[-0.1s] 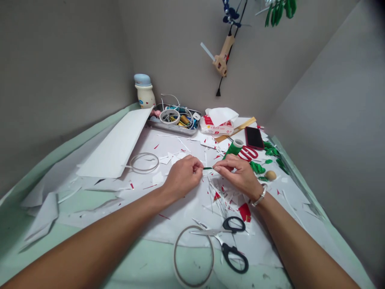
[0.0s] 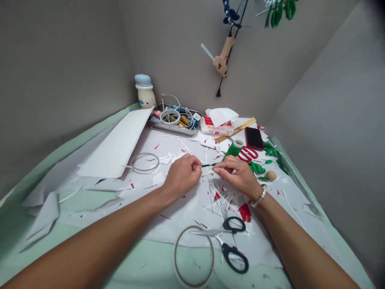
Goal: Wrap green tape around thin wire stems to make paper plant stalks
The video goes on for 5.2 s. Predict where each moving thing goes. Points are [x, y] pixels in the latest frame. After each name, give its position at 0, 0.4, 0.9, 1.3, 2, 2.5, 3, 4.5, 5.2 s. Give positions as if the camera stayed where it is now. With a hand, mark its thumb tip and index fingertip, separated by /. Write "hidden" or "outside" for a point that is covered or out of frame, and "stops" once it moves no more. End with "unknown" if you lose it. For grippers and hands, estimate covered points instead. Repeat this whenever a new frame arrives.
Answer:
thin green-wrapped wire stem: [209, 165] [209, 169] [225, 183] [215, 159] [222, 185] [226, 172] [210, 163] [210, 169] [225, 178]
left hand: [198, 167]/[201, 169] [200, 172]/[203, 173] [212, 181]/[213, 183] [204, 164]/[204, 166] [206, 183]/[211, 184] [212, 173]/[210, 175] [198, 166]/[200, 168] [200, 171]/[203, 173] [211, 176]/[212, 178]
right hand: [215, 170]/[213, 171] [213, 173]/[211, 175] [216, 169]/[214, 172] [208, 179]/[203, 179] [216, 170]/[213, 173] [212, 174]/[209, 177] [210, 179]/[206, 178] [216, 169]/[212, 170] [217, 168]/[214, 170]

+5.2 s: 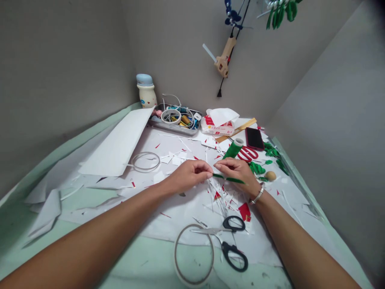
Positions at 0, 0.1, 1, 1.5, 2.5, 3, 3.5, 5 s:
thin green-wrapped wire stem: [225, 177] [222, 166] [223, 167] [208, 165] [208, 168] [216, 160] [208, 170] [224, 171]
left hand: [212, 175]/[212, 177] [210, 168]/[210, 171] [210, 168]/[210, 170] [198, 166]/[199, 169] [200, 168]/[201, 171] [207, 164]/[206, 167] [200, 170]/[202, 173] [211, 171]/[211, 173]

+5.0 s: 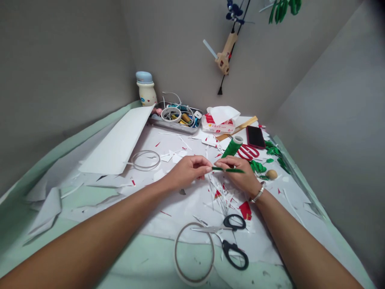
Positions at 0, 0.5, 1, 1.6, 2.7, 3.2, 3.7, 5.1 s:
thin green-wrapped wire stem: [225, 169] [210, 162] [209, 163] [216, 158] [212, 156] [226, 185] [211, 157] [222, 180]
left hand: [211, 169]/[211, 171] [199, 163]/[200, 166] [198, 164]/[200, 167] [207, 162]/[207, 164] [202, 159]/[201, 160] [211, 176]/[214, 180] [199, 160]/[200, 161] [208, 176]/[212, 178]
right hand: [218, 165]/[215, 167] [211, 175]/[208, 175] [212, 174]/[210, 175] [211, 172]/[209, 174] [208, 177]/[205, 178] [220, 163]/[216, 165] [209, 177]/[206, 176] [219, 163]/[216, 165]

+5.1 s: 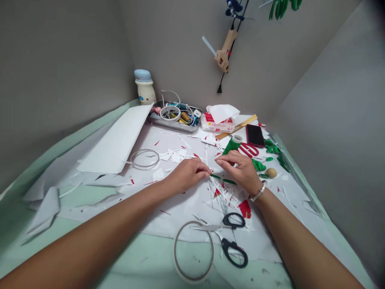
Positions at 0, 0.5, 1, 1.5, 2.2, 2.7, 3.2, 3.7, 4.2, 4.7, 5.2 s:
thin green-wrapped wire stem: [221, 178] [225, 177] [216, 159] [208, 165] [220, 181] [227, 178] [213, 160] [213, 174] [215, 155] [221, 179] [212, 156]
left hand: [208, 174]/[211, 177] [210, 176]/[215, 176] [208, 164]/[207, 164] [200, 166]/[204, 166] [208, 176]/[215, 177] [211, 176]/[214, 178] [202, 164]/[203, 166] [204, 173]/[207, 175] [204, 161]/[204, 161] [205, 174]/[210, 177] [200, 160]/[201, 161]
right hand: [218, 162]/[215, 164] [219, 160]/[217, 162] [215, 167]/[211, 169] [211, 172]/[208, 171] [217, 164]/[214, 167] [219, 161]/[217, 162] [209, 176]/[206, 177] [215, 167]/[211, 168] [212, 170]/[208, 172] [219, 163]/[214, 165] [208, 176]/[206, 177]

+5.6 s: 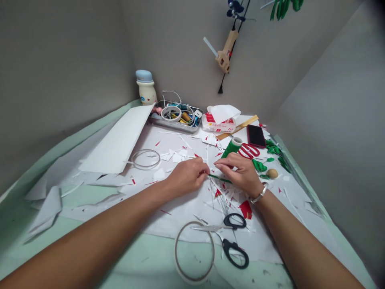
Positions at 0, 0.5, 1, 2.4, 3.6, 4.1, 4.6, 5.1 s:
thin green-wrapped wire stem: [219, 178] [215, 156] [223, 182] [213, 158] [211, 164] [225, 165] [209, 170] [217, 157]
left hand: [205, 174]/[209, 176] [202, 161]/[203, 162] [207, 177]/[212, 178] [201, 160]/[202, 161] [198, 167]/[201, 167] [211, 168]/[212, 169] [201, 172]/[204, 173] [207, 163]/[206, 165]
right hand: [218, 166]/[215, 167] [209, 177]/[207, 179] [219, 164]/[215, 166] [209, 178]/[207, 178] [212, 175]/[209, 175] [218, 164]/[215, 167] [213, 172]/[211, 172] [213, 172]/[209, 174]

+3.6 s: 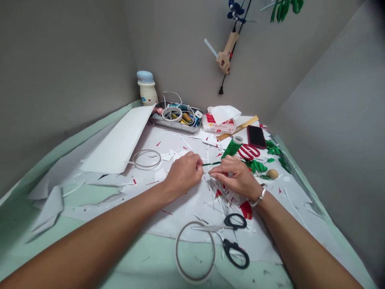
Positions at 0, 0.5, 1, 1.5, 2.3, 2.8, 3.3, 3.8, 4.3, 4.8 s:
thin green-wrapped wire stem: [211, 164] [226, 165] [209, 170] [217, 157] [225, 164] [210, 170] [218, 157] [219, 179] [217, 154] [224, 184]
left hand: [199, 167]/[202, 168] [212, 168]/[212, 169] [202, 172]/[204, 173] [207, 163]/[206, 165] [211, 167]/[211, 169] [202, 172]/[205, 173] [208, 162]/[207, 163] [207, 176]/[211, 178] [205, 160]/[205, 160] [209, 178]/[214, 181]
right hand: [212, 175]/[210, 175] [219, 165]/[215, 167] [214, 172]/[211, 172] [213, 172]/[210, 175] [217, 165]/[214, 167] [214, 172]/[212, 172] [213, 171]/[211, 173] [218, 167]/[214, 168] [212, 174]/[209, 176] [220, 164]/[216, 165]

